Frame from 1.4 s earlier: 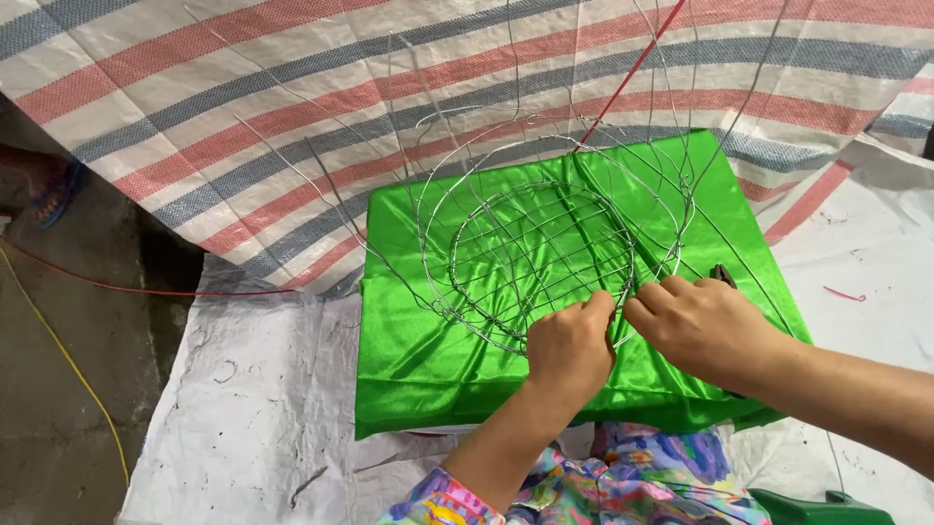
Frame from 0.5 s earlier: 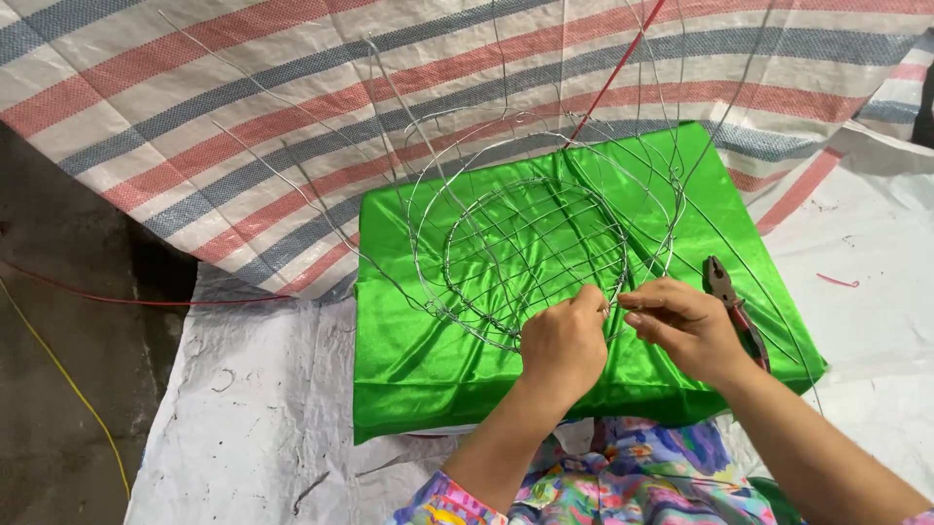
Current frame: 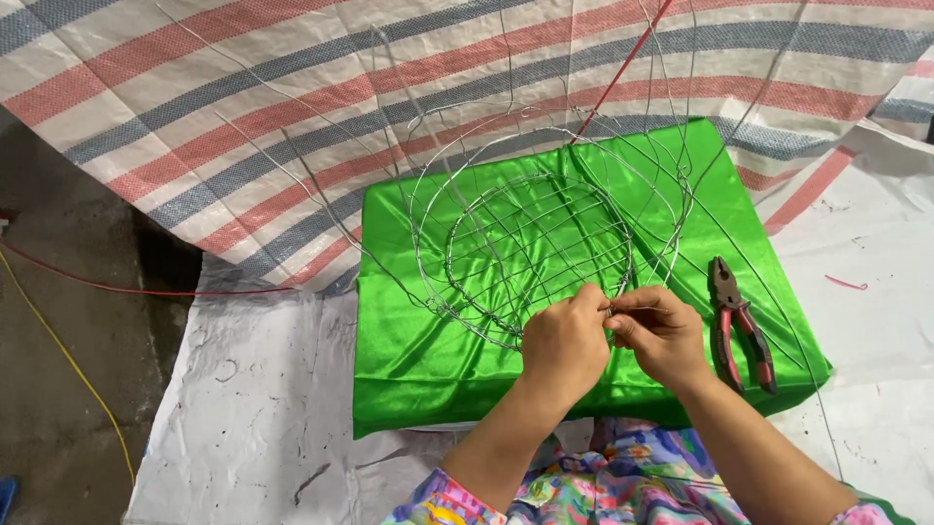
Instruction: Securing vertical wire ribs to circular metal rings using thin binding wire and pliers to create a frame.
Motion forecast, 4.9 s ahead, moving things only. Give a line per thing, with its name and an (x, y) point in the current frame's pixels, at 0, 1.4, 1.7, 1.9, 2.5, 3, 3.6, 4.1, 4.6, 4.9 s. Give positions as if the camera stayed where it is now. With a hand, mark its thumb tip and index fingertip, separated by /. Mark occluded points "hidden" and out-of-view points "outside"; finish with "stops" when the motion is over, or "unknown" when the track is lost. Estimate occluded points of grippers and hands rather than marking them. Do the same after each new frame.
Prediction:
left hand: (599, 311)/(600, 311) (607, 306)/(608, 307) (610, 309)/(608, 308) (612, 310)/(611, 307) (600, 312)/(609, 312) (624, 330)/(622, 314) (614, 310)/(615, 313) (620, 312)/(621, 312) (626, 309)/(631, 307) (627, 305)/(629, 303)
right hand: (608, 319)/(613, 303) (623, 312)/(623, 307) (628, 314)/(630, 309) (631, 309)/(630, 309) (671, 318)/(630, 314) (642, 340)/(642, 359) (630, 342)/(645, 343) (633, 334)/(661, 349) (636, 330)/(650, 348) (643, 330)/(657, 332)

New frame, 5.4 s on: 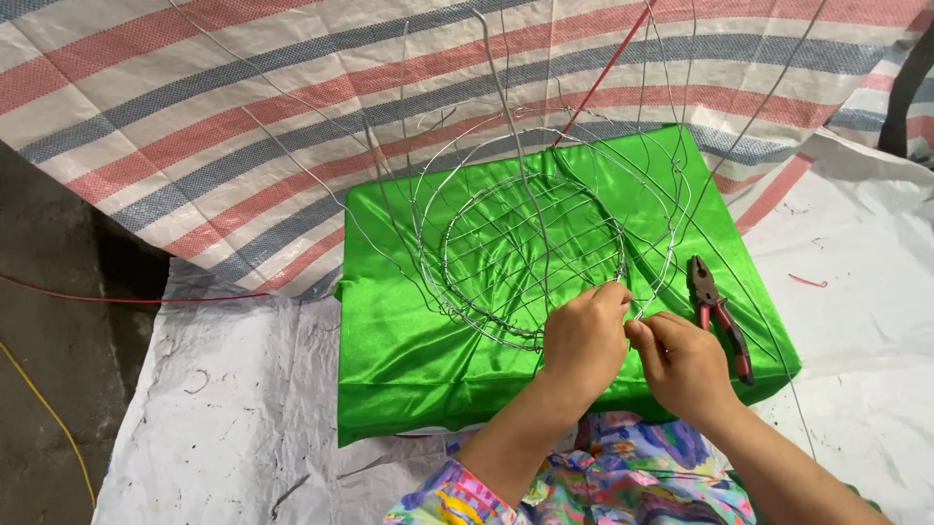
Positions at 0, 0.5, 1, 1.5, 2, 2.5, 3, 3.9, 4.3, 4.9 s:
round wire basket frame: (540, 233) (545, 233) (546, 232) (550, 232) (549, 232) (547, 230) (556, 232) (567, 233) stops
left hand: (622, 303)/(624, 301) (624, 305)/(626, 304) (622, 309)/(619, 311) (602, 311)/(611, 311) (617, 307)/(624, 297) (634, 307)/(608, 319) (625, 297)/(612, 311) (616, 316)/(631, 314) (638, 317)/(641, 317) (636, 303)/(623, 310)
right hand: (634, 326)/(631, 343) (651, 314)/(647, 341) (637, 328)/(632, 317) (641, 287)/(638, 288) (662, 290)/(638, 281) (621, 290)/(619, 294) (646, 276)/(664, 286) (654, 273)/(649, 300) (656, 280)/(651, 303) (648, 300)/(645, 285)

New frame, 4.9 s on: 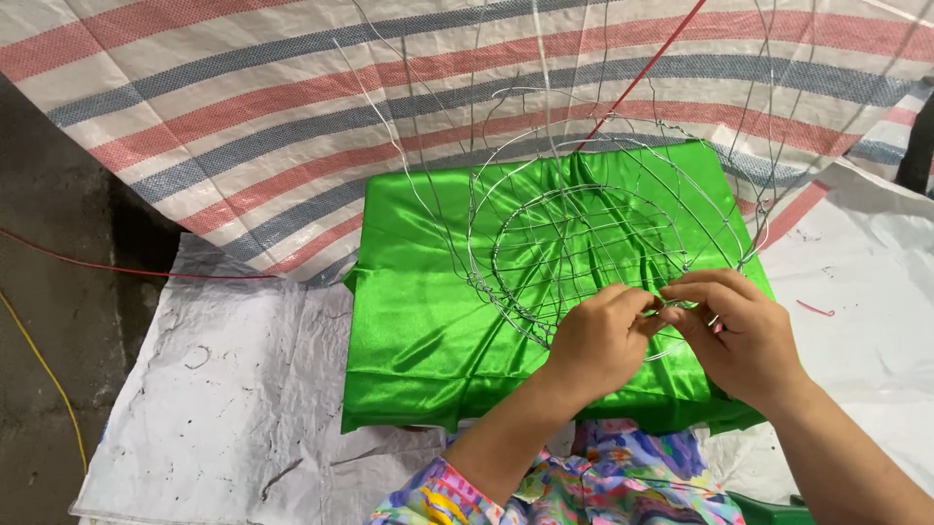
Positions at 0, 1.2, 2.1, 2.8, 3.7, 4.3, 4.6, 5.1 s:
round wire basket frame: (597, 236) (635, 242) (620, 238) (611, 245) (597, 235) stops
left hand: (660, 313)/(645, 319) (652, 280)/(647, 291) (659, 296)/(647, 279) (630, 395)/(621, 367) (610, 341)/(628, 319) (615, 335)/(633, 335) (619, 334)/(634, 338) (622, 328)/(638, 338)
right hand: (671, 311)/(669, 297) (642, 320)/(639, 320) (639, 310)/(652, 337) (657, 320)/(638, 301) (626, 320)/(608, 324) (603, 314)/(603, 316) (600, 308)/(600, 311) (615, 292)/(600, 294)

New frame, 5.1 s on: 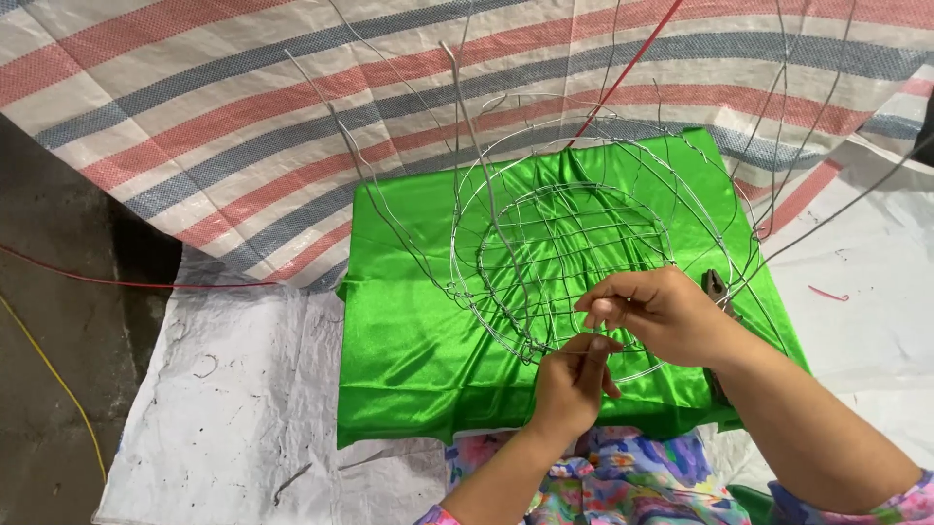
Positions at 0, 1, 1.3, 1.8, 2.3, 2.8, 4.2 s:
left hand: (605, 344)/(623, 352) (598, 342)/(620, 354) (601, 342)/(621, 347) (593, 340)/(623, 354) (606, 334)/(627, 365) (600, 350)/(610, 328) (579, 322)/(591, 305)
right hand: (595, 308)/(581, 308) (608, 294)/(603, 307) (600, 294)/(601, 307) (597, 323)/(594, 320) (602, 327)/(590, 308) (641, 323)/(631, 290) (616, 316)/(606, 315)

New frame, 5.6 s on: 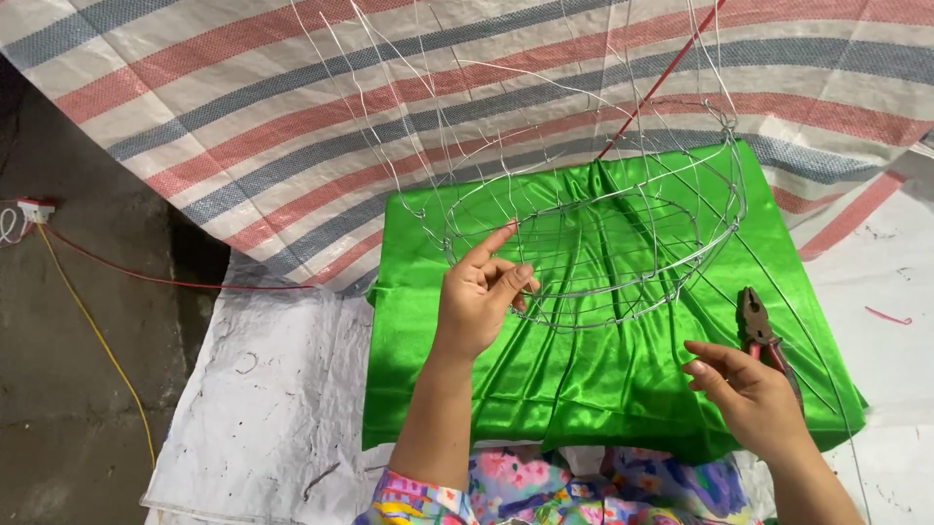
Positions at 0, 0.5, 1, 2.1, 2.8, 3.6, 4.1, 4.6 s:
red and black pliers: (762, 338) (762, 338) (762, 338) (762, 338) (762, 338) (755, 341) (750, 343) (727, 365)
left hand: (530, 271)/(516, 224) (530, 265)/(518, 223) (492, 305)/(479, 281) (563, 317)/(571, 320) (552, 308)/(563, 304) (588, 315)/(595, 262) (582, 314)/(598, 274) (587, 310)/(607, 268)
right hand: (694, 370)/(687, 348) (630, 352)/(619, 334) (603, 320)/(583, 313) (595, 327)/(599, 315) (626, 339)/(634, 316) (732, 373)/(763, 345) (726, 362)/(770, 329) (720, 389)/(691, 371)

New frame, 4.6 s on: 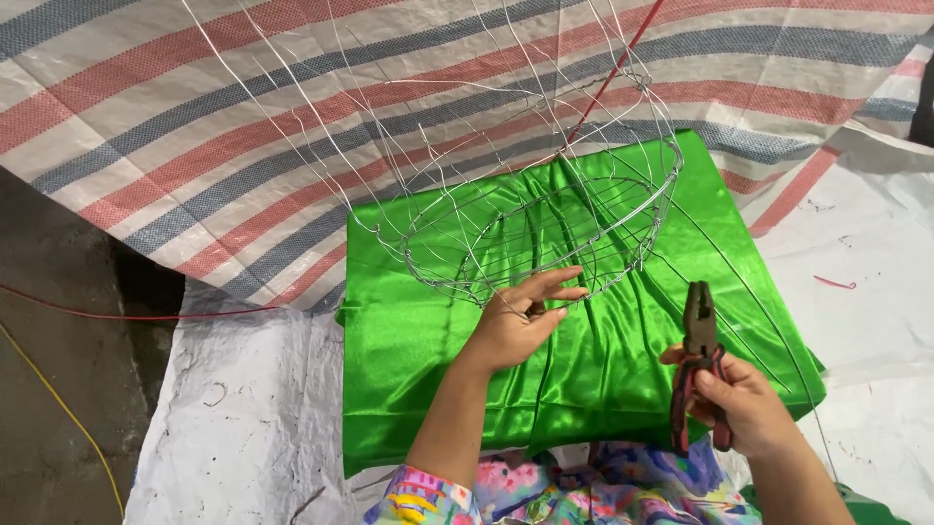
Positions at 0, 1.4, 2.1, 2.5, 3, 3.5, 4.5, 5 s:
red and black pliers: (702, 357) (615, 367) (613, 360) (615, 370) (627, 380) (634, 388) (611, 340) (608, 337)
left hand: (562, 314)/(578, 270) (555, 315)/(577, 284) (553, 321)/(574, 293) (551, 325)/(574, 301) (556, 333)/(577, 311) (571, 337)/(577, 310) (572, 300)/(580, 277) (577, 305)/(584, 284)
right hand: (697, 378)/(667, 361) (617, 383)/(601, 380) (610, 379)/(607, 378) (625, 385)/(608, 395) (645, 380)/(616, 403) (644, 403)/(606, 399) (608, 374)/(616, 317) (603, 360)/(611, 312)

